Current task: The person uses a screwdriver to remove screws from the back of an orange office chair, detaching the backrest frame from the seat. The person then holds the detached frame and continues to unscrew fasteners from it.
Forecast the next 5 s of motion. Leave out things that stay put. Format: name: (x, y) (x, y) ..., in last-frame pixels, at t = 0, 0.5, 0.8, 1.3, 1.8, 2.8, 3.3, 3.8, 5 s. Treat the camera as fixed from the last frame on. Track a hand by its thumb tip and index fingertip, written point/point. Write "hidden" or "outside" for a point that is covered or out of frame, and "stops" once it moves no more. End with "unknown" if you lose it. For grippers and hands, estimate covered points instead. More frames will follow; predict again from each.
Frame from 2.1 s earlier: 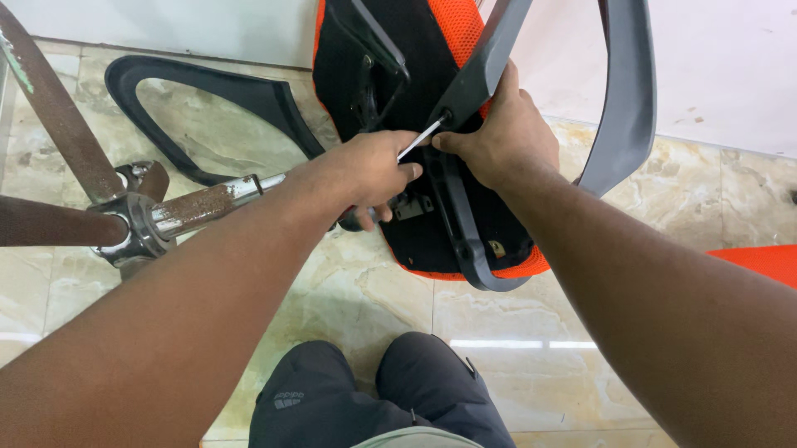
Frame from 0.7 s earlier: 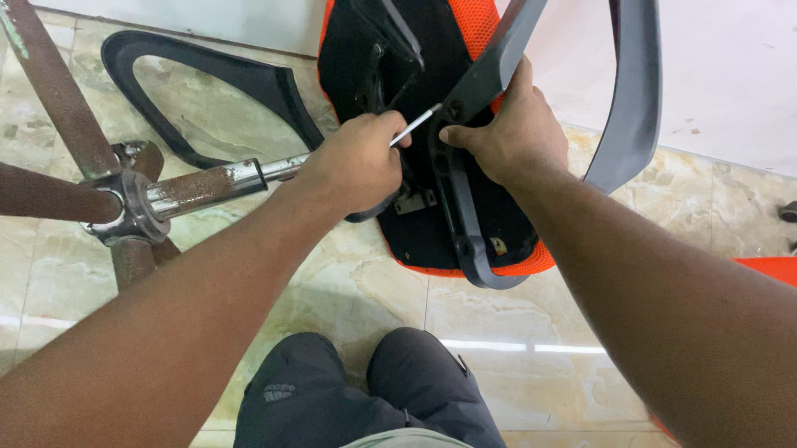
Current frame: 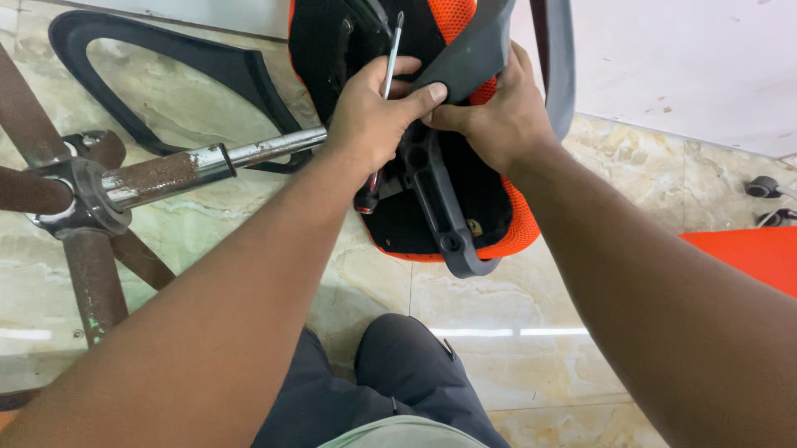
screwdriver with red and black handle: (381, 115) (376, 141) (380, 151) (368, 157) (384, 165) (423, 151) (419, 112) (532, 58) outside
dark gray plastic armrest frame: (467, 72) (468, 108) (466, 124) (460, 126) (463, 108) (477, 102) (482, 136) (685, 88) outside
orange office chair seat with rusty wheeled base: (361, 112) (365, 110) (359, 99) (372, 99) (385, 100) (382, 91) (373, 79) (387, 82) (387, 82)
left hand: (441, 88)/(416, 63) (438, 144)/(436, 118) (438, 161)/(436, 148) (424, 166)/(415, 161) (427, 184)/(422, 172) (433, 201)/(409, 202) (431, 120)/(425, 148) (595, 62)/(545, 116) outside
right hand: (424, 120)/(471, 48) (436, 159)/(467, 88) (432, 172)/(515, 67) (437, 158)/(493, 92) (444, 128)/(485, 107) (458, 136)/(499, 108) (471, 162)/(502, 132) (671, 103)/(703, 97) outside

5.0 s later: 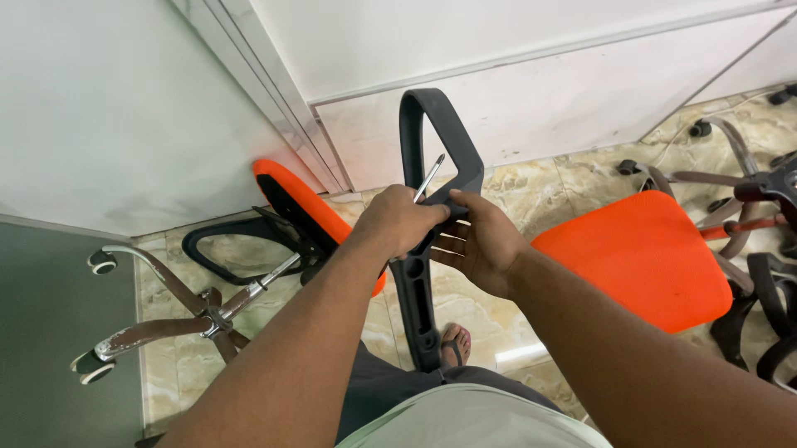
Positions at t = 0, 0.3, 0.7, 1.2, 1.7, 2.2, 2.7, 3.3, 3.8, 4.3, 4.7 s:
screwdriver with red and black handle: (412, 207) (430, 222) (480, 257) (564, 300) (638, 309) (687, 306) (712, 290) (728, 287) (740, 287) (737, 285) (733, 285)
dark gray plastic armrest frame: (430, 218) (456, 229) (499, 272) (579, 316) (663, 331) (698, 327) (711, 313) (720, 304) (724, 308) stops
left hand: (447, 212)/(421, 223) (465, 210)/(447, 228) (515, 254)/(496, 263) (599, 311)/(577, 300) (679, 319)/(658, 300) (717, 332)/(707, 311) (728, 309)/(726, 286) (732, 302)/(738, 289) (750, 304)/(752, 292) stops
right hand: (457, 192)/(434, 212) (468, 196)/(448, 215) (519, 244)/(498, 258) (606, 300)/(577, 301) (691, 323)/(662, 322) (722, 326)/(700, 323) (744, 314)/(732, 318) (750, 310)/(727, 316) (758, 315)/(750, 317) (756, 310)/(757, 316) (758, 311)/(762, 316)

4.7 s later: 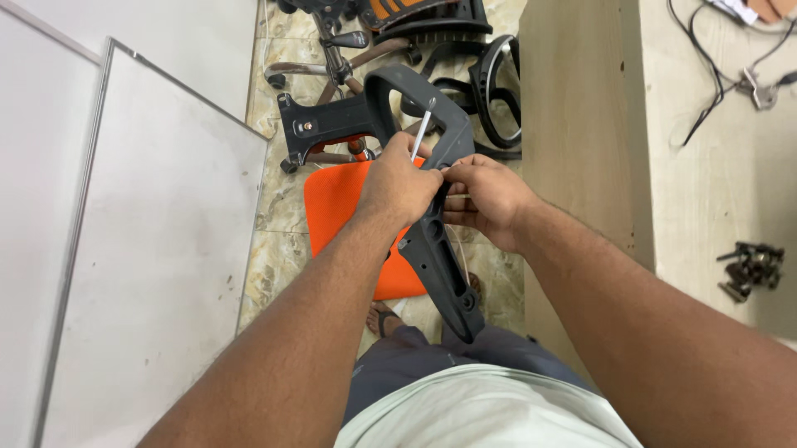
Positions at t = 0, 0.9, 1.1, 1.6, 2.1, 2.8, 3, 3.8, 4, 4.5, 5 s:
screwdriver with red and black handle: (407, 171) (418, 183) (421, 182) (434, 184) (448, 178) (367, 209) (320, 216) (323, 190) (359, 179) (376, 198) (381, 198)
dark gray plastic armrest frame: (430, 199) (446, 202) (449, 200) (456, 201) (467, 211) (465, 152) (445, 128) (412, 121) (434, 142) (470, 179) (465, 146)
left hand: (437, 176)/(422, 156) (450, 181)/(434, 158) (449, 183)/(434, 159) (469, 199)/(464, 157) (481, 187)/(458, 176) (378, 191)/(390, 194) (331, 194)/(326, 203) (344, 169)/(330, 176) (376, 169)/(365, 183) (391, 172)/(393, 203) (390, 176)/(392, 178)
right hand: (446, 174)/(454, 173) (461, 164)/(450, 175) (465, 159)/(450, 174) (482, 141)/(463, 159) (487, 158)/(467, 170) (574, 154)/(526, 177) (561, 146)/(515, 161) (502, 63)/(451, 102) (412, 136)/(411, 148) (467, 170)/(456, 168) (467, 144)/(462, 140)

